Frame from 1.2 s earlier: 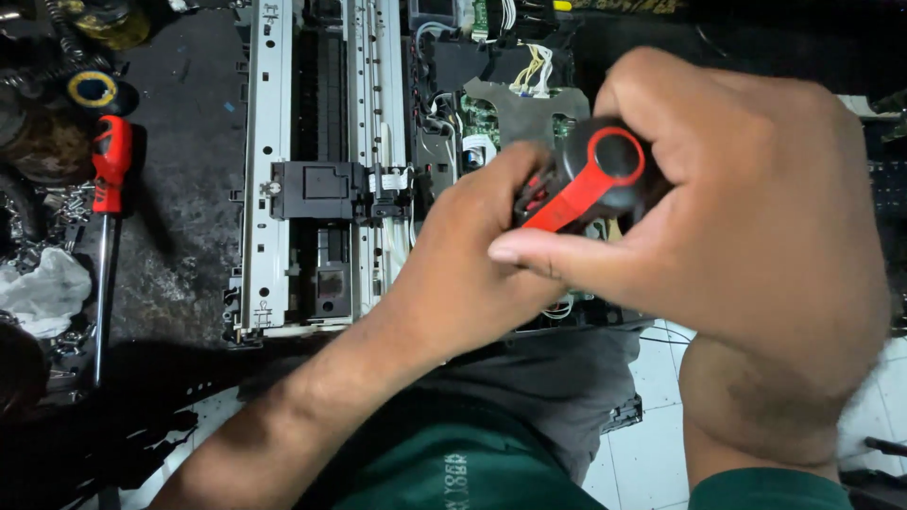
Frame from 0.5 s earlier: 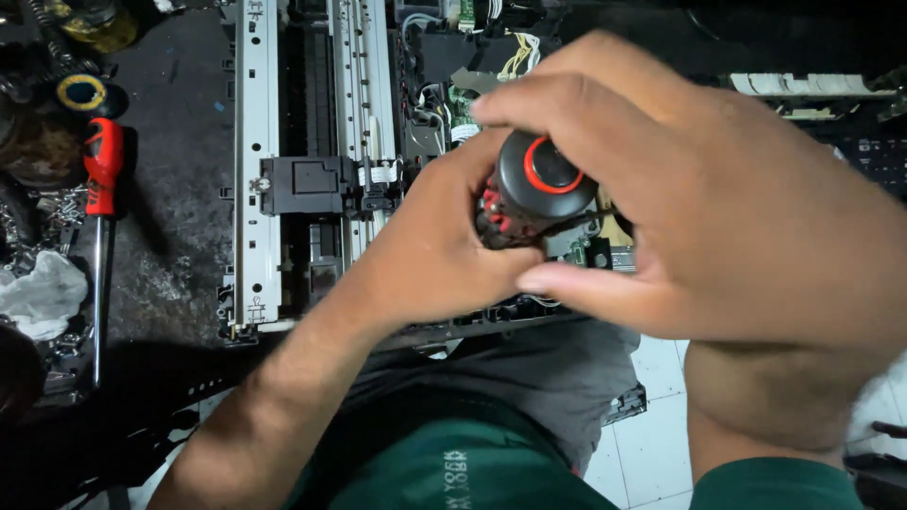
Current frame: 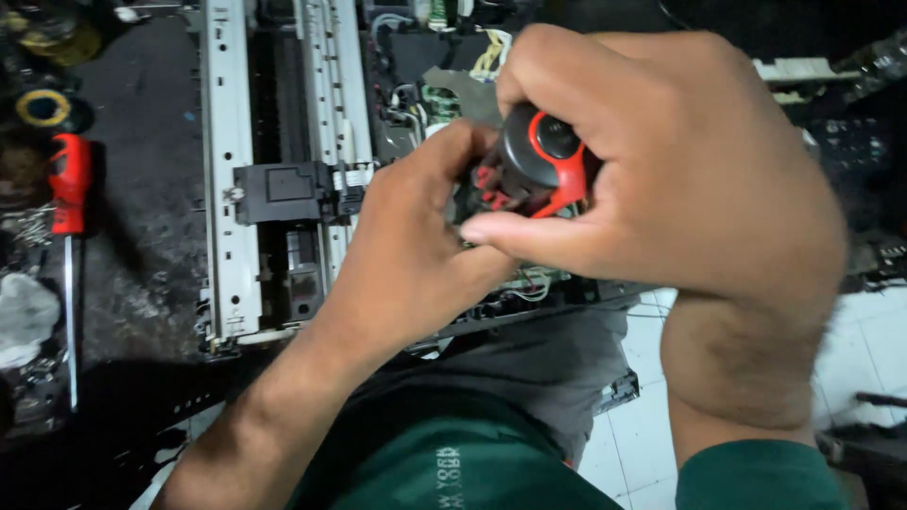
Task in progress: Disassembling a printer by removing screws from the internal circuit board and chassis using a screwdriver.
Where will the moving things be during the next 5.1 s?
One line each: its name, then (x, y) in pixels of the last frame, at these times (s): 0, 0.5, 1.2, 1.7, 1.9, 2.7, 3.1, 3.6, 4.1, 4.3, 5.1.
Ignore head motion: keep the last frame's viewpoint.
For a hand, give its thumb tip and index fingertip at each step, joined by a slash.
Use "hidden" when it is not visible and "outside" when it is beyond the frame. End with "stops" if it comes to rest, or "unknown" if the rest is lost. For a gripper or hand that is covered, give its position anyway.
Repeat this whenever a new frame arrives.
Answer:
black and red multi-bit screwdriver: (527, 169) (510, 193) (513, 184) (535, 171) (522, 195) (543, 144) (527, 166) (542, 163) (561, 156) (553, 164) (519, 183)
left hand: (510, 237)/(515, 178) (519, 248)/(513, 214) (514, 242)/(516, 211) (512, 241)/(497, 219) (522, 258)/(542, 216) (517, 238)/(522, 190) (506, 243)/(530, 185) (425, 280)/(455, 140) (516, 249)/(516, 149) (560, 266)/(526, 170) (499, 260)/(490, 232)
right hand: (478, 227)/(536, 129) (455, 243)/(536, 172) (492, 256)/(480, 119) (482, 237)/(560, 137) (523, 223)/(477, 187) (472, 184)/(546, 130) (563, 239)/(504, 74) (538, 220)/(548, 93) (505, 241)/(585, 114) (467, 201)/(617, 151) (524, 231)/(495, 166)

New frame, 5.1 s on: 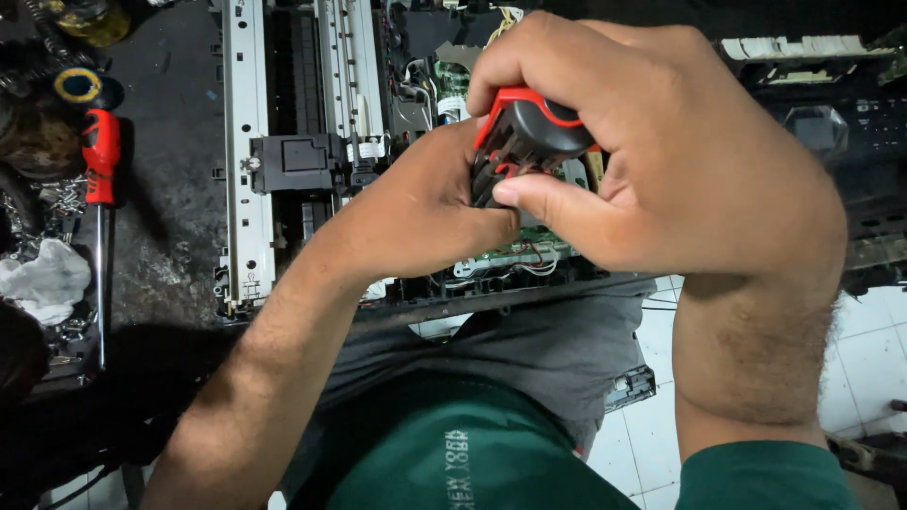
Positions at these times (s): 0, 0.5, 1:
right hand: (525, 184)/(496, 115) (504, 183)/(497, 105) (499, 181)/(498, 102)

